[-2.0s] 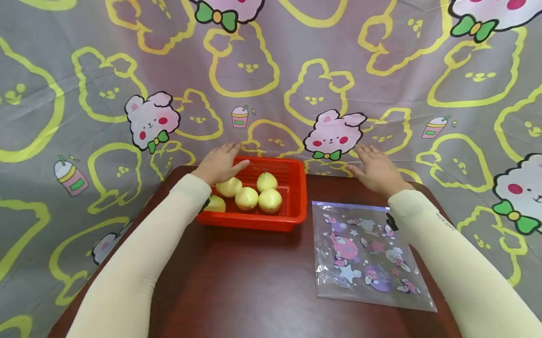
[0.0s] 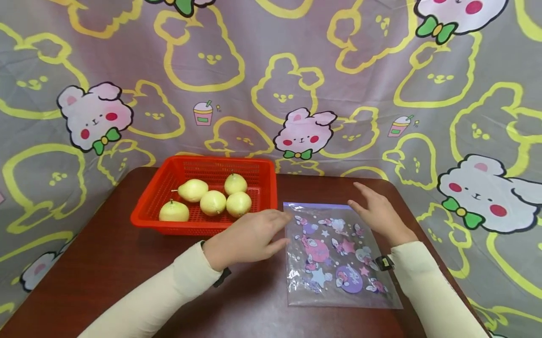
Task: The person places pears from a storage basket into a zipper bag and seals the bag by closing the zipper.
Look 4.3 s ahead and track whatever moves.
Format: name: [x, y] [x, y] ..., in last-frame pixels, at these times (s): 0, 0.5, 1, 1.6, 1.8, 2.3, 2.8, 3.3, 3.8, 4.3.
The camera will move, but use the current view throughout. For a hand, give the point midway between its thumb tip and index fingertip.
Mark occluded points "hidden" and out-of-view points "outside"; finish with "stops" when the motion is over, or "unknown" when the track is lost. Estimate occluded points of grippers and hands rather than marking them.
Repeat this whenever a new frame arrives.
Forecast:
clear zipper bag with cartoon print: [336, 253] [336, 253] [336, 253] [336, 253] [336, 253] [338, 251] [351, 266] [361, 259] [358, 235] [361, 216]
left hand: [291, 232] [302, 253] [298, 251] [296, 245] [296, 244] [294, 231] [304, 236] [312, 227] [312, 206] [311, 180]
right hand: [352, 192] [359, 201] [361, 212] [359, 220] [359, 220] [369, 215] [376, 217] [392, 206] [405, 196] [418, 189]

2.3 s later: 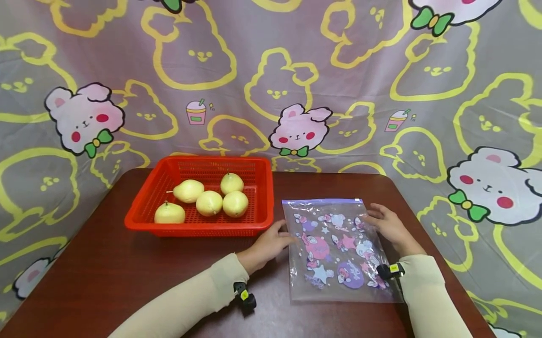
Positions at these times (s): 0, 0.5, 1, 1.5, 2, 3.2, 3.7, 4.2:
clear zipper bag with cartoon print: [337, 249] [350, 263] [360, 257] [356, 232] [359, 213] [337, 208] stops
left hand: [292, 230] [301, 235] [309, 225] [309, 204] [307, 177] [295, 146] stops
right hand: [368, 211] [374, 213] [390, 201] [403, 191] [415, 183] [391, 207] [369, 158] [343, 156]

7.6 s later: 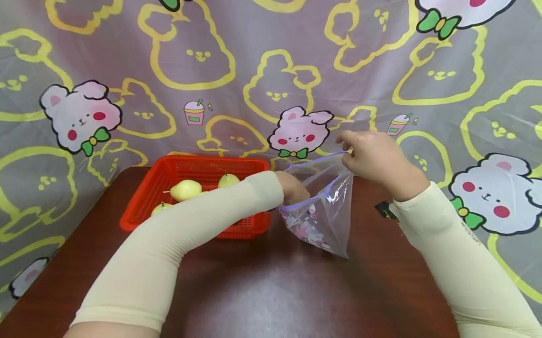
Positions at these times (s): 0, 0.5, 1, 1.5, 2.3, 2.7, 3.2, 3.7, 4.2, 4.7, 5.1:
clear zipper bag with cartoon print: [322, 204] [310, 195] [312, 191] [315, 193] [317, 201] [314, 203] stops
left hand: [294, 205] [309, 169] [294, 164] [289, 164] [294, 174] [290, 173] [286, 166] [271, 160] [253, 163] [243, 164] [237, 163]
right hand: [345, 147] [352, 155] [351, 163] [355, 163] [360, 167] [357, 168] stops

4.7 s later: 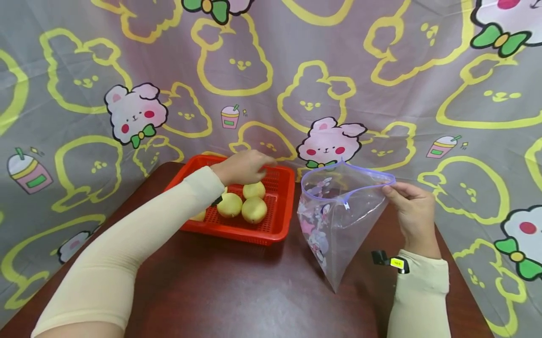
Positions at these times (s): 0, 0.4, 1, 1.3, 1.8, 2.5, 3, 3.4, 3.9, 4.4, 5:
left hand: [270, 169] [265, 167] [258, 172] [256, 179] [255, 185] [259, 186] [262, 186] [263, 187] [261, 187] [261, 185] [260, 180]

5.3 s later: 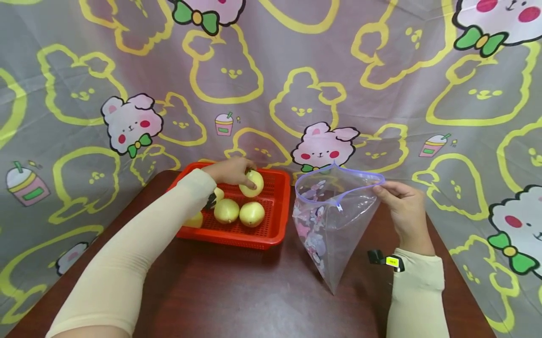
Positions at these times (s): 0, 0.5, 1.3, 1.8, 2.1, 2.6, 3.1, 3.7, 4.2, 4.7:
yellow pear: [252, 183] [255, 179] [266, 174] [285, 173] [298, 170] [310, 170] [320, 187] [320, 191] [326, 198] [326, 207]
left hand: [257, 181] [261, 177] [271, 172] [290, 171] [303, 169] [316, 170] [327, 185] [325, 193] [332, 198] [334, 209]
right hand: [375, 186] [373, 187] [373, 187] [372, 187] [371, 188] [370, 187] [367, 188] [362, 187] [357, 185] [354, 183]

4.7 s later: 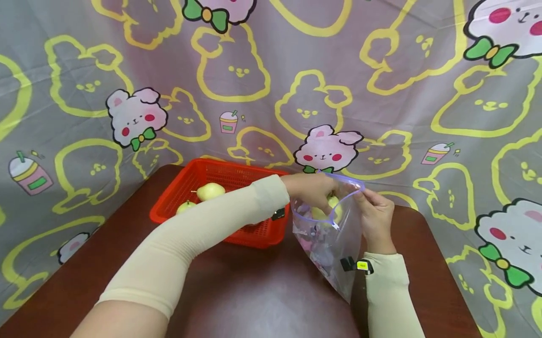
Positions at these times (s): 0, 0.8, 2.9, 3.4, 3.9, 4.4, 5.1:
clear zipper bag with cartoon print: [330, 231] [333, 228] [327, 220] stops
yellow pear: [327, 210] [331, 239] [315, 248] stops
left hand: [335, 212] [331, 227] [317, 213] [322, 212] [320, 211] [317, 199] [293, 185]

